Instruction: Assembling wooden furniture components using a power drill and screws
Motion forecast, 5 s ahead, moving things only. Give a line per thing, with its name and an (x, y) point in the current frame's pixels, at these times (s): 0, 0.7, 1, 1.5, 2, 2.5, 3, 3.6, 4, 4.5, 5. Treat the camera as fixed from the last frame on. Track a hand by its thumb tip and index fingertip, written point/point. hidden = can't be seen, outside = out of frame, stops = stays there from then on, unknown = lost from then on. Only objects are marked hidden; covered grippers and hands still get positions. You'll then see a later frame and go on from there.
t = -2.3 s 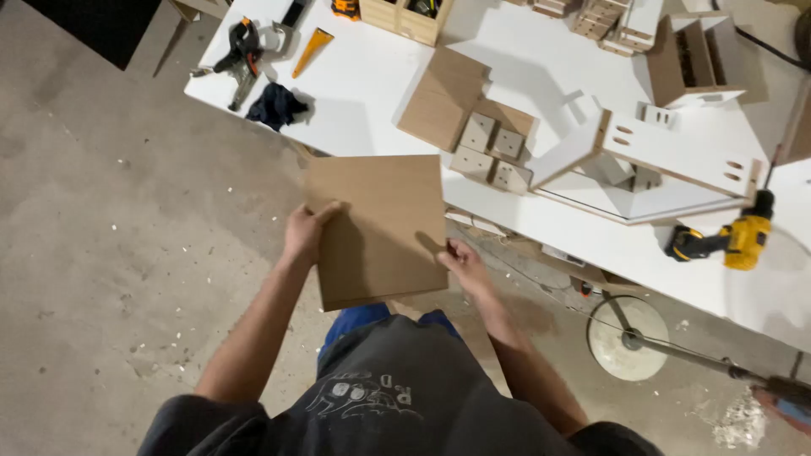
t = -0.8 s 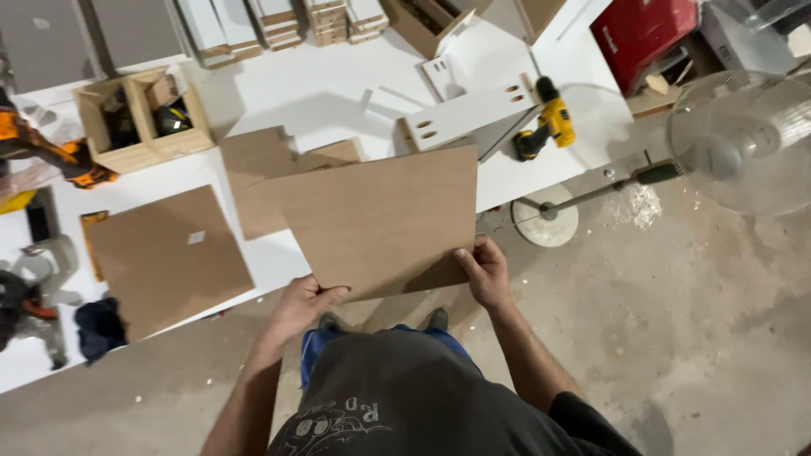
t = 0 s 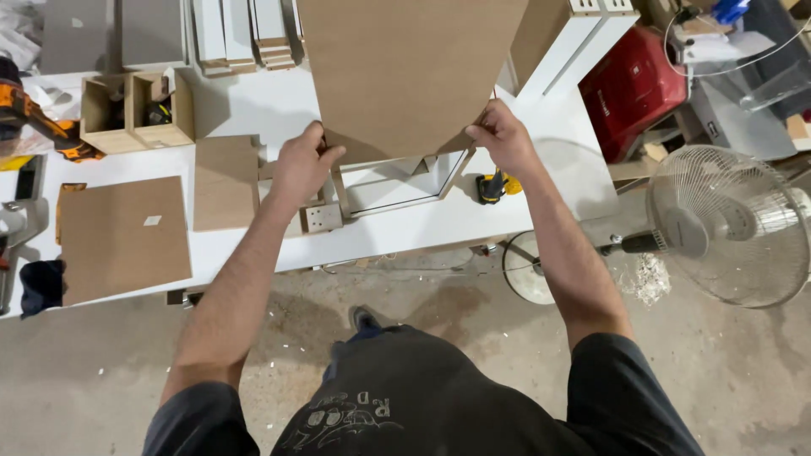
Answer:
plain brown hardboard panel: (408, 66) (416, 80) (417, 85) (411, 92) (407, 104) (407, 107) (408, 120) (402, 137) (403, 143) (401, 151) (401, 159)
white wooden drawer frame: (403, 180) (403, 180) (403, 180) (403, 180) (403, 180) (403, 180) (403, 180) (403, 180) (403, 180) (398, 149) (400, 149)
left hand: (344, 148)/(322, 148) (347, 150)/(329, 151) (345, 153)/(332, 157) (343, 159)/(333, 158) (347, 158)/(340, 151) (343, 149)/(324, 168) (346, 153)/(324, 172) (345, 153)/(319, 173) (346, 175)/(325, 169) (350, 159)/(336, 148) (351, 169)/(343, 154)
right hand: (470, 126)/(475, 113) (477, 126)/(480, 112) (475, 129)/(473, 119) (474, 130)/(473, 124) (473, 133)/(467, 124) (470, 130)/(462, 122) (469, 137)/(466, 131) (464, 142)/(460, 132) (459, 136)/(462, 124) (459, 137)/(465, 130) (455, 147)/(456, 134)

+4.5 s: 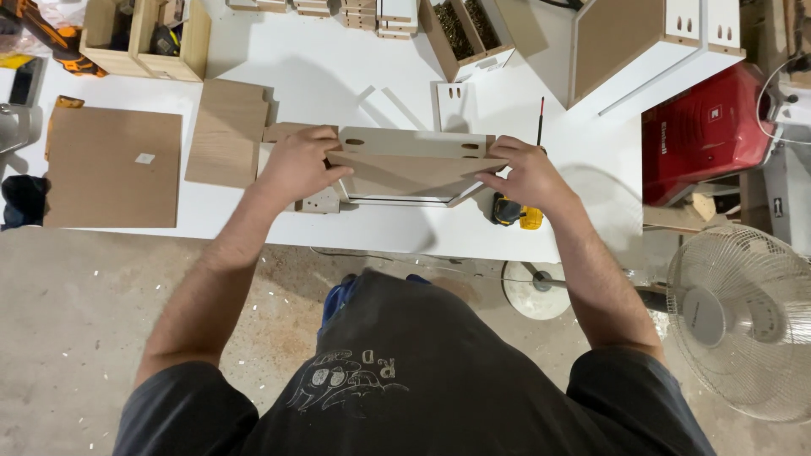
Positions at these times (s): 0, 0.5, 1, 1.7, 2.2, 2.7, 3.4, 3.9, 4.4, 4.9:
plain brown hardboard panel: (408, 175) (407, 180) (407, 181) (430, 183) (435, 186) (410, 179) (405, 181) (402, 184) (392, 191) (392, 207)
white wooden drawer frame: (411, 162) (412, 162) (409, 160) (418, 161) (416, 163) (408, 156) (411, 158) (410, 161) (408, 170) (413, 203)
left hand: (350, 167)/(339, 148) (352, 174)/(345, 157) (353, 176)/(347, 168) (386, 175)/(423, 154) (394, 171)/(428, 153) (373, 168)/(345, 125) (353, 167)/(324, 131) (347, 166)/(325, 131) (363, 123)/(350, 100) (392, 175)/(390, 133)
right hand: (480, 172)/(488, 166) (473, 177)/(478, 165) (462, 176)/(470, 169) (399, 240)/(397, 214) (394, 235)/(395, 211) (470, 198)/(480, 194) (468, 177)/(497, 147) (461, 183)/(488, 138) (438, 260)/(455, 202) (412, 208)/(411, 192)

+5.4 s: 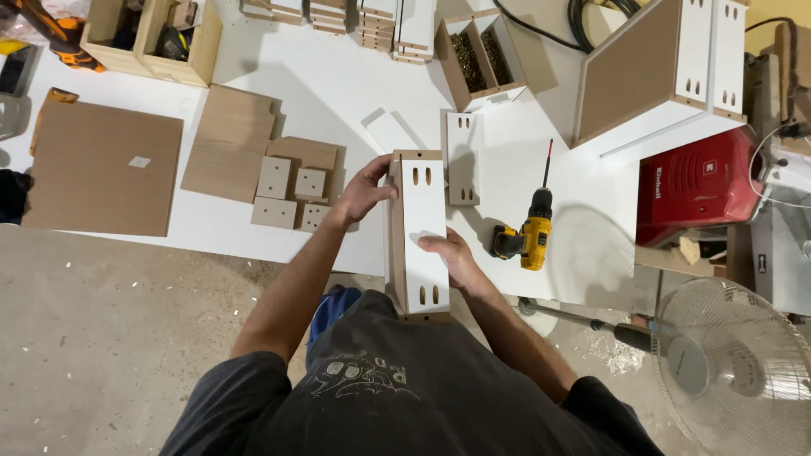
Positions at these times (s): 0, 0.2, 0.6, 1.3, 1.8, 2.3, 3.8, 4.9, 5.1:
left hand: (401, 199)/(403, 155) (399, 203)/(402, 156) (398, 207)/(397, 157) (399, 208)/(395, 160) (388, 220)/(388, 170) (383, 230)/(383, 178) (400, 183)/(401, 159) (403, 190)/(402, 159) (406, 190)/(397, 153)
right hand: (423, 240)/(423, 230) (424, 240)/(423, 232) (422, 240)/(422, 235) (422, 241)/(422, 236) (446, 234)/(401, 223) (460, 236)/(418, 224) (412, 230)/(425, 202) (403, 280)/(452, 228) (402, 281)/(454, 227)

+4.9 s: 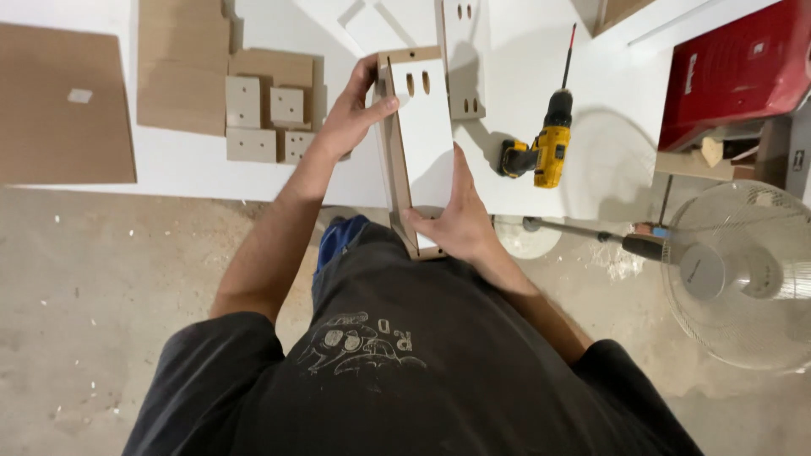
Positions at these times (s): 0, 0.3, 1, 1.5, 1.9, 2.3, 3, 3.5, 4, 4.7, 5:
plain brown hardboard panel: (394, 162) (394, 158) outside outside outside outside outside outside outside stops
white wooden drawer frame: (419, 152) (419, 148) outside outside outside outside outside outside outside stops
wooden jig with four blocks: (270, 108) (270, 108) (270, 108) (270, 108) (270, 108) (270, 108) (270, 108) (270, 108) (274, 106) (303, 108) (308, 103)
left hand: (398, 103)/(393, 61) (401, 102)/(387, 54) (379, 177)/(371, 163) (394, 187)/(378, 162) (390, 182)/(378, 161) (391, 181)/(379, 161) (391, 176)/(379, 157) (390, 176)/(380, 157) (342, 151)/(333, 154) (287, 133)/(265, 110) (248, 82)/(234, 66)
right hand: (406, 213)/(459, 146) (405, 214)/(462, 145) (807, 23)/outside outside outside outside outside outside (519, 102)/(508, 110) (350, 140)/(356, 119) (376, 83)/(380, 94)

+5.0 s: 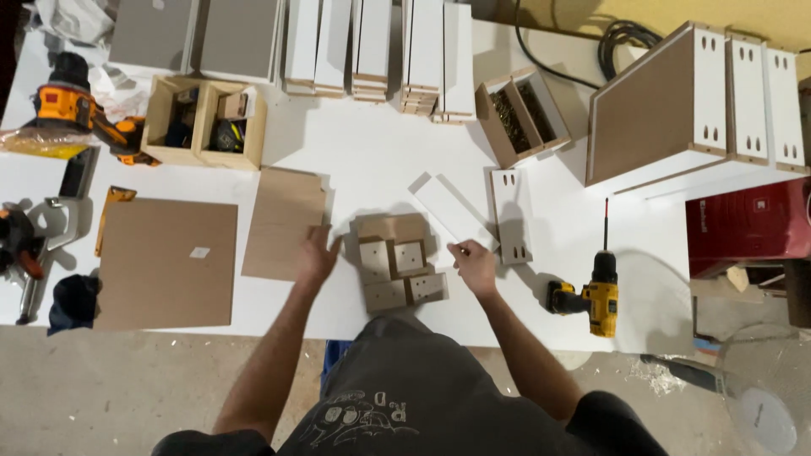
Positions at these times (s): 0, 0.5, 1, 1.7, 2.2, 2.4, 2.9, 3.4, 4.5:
short white board: (452, 213) (452, 213) (452, 213) (452, 213) (452, 213) (452, 213) (452, 213) (452, 213) (439, 200)
long white drawer side board: (424, 44) (424, 44) (432, 23) (415, 236) (402, 215) (392, 211) (386, 215) (385, 214) (382, 208)
left hand: (342, 241)/(331, 229) (331, 220)/(316, 208) (329, 222)/(316, 203) (342, 241)/(335, 229) (382, 313)/(375, 280) (386, 314)/(376, 279) (386, 315)/(376, 278) (389, 313)/(375, 278) (402, 230)/(381, 212)
right hand: (451, 244)/(452, 251) (427, 86)/(447, 80) (415, 49)/(450, 43) (416, 268)/(404, 246) (399, 253)/(408, 227) (387, 247)/(395, 220) (381, 248)/(391, 220) (379, 245)/(389, 222) (452, 231)/(460, 206)

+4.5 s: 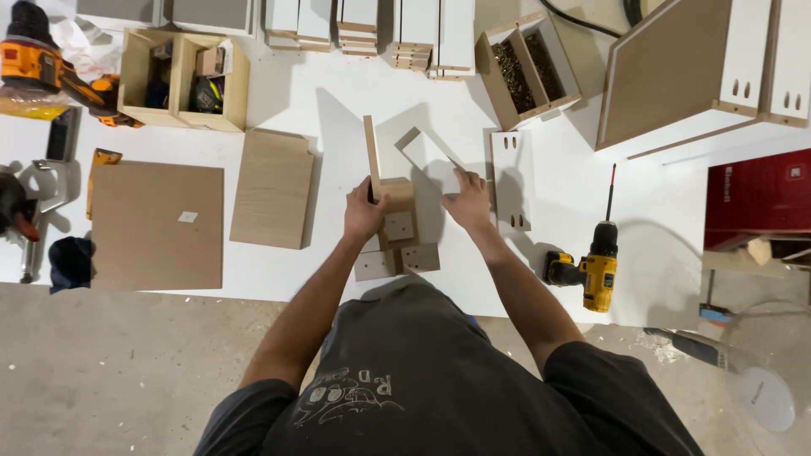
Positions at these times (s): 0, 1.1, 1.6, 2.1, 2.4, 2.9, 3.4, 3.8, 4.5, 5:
notched plywood board: (272, 189) (271, 186) (310, 156) (324, 148) stops
short white board: (435, 163) (450, 196) (450, 196) (450, 196) (450, 186) (457, 195) (461, 203) stops
white board with pocket holes: (359, 13) (359, 13) (359, 13) (359, 13) (359, 13) (359, 13) (359, 13) (359, 13) (359, 13) outside
left hand: (390, 195)/(369, 176) (308, 207)/(275, 178) (330, 196)/(324, 157) (345, 186)/(335, 156) (382, 294)/(379, 244) (390, 282)/(386, 239) (393, 279)/(391, 241) (387, 282)/(362, 245) (367, 268)/(347, 245) (362, 259)/(348, 239)
right hand: (447, 197)/(457, 170) (366, 217)/(377, 199) (367, 216)/(378, 196) (365, 207)/(379, 197) (444, 222)/(454, 202) (461, 230)/(467, 209) (460, 124)/(474, 112) (461, 39)/(472, 27) (400, 42)/(407, 23) (323, 10)/outside

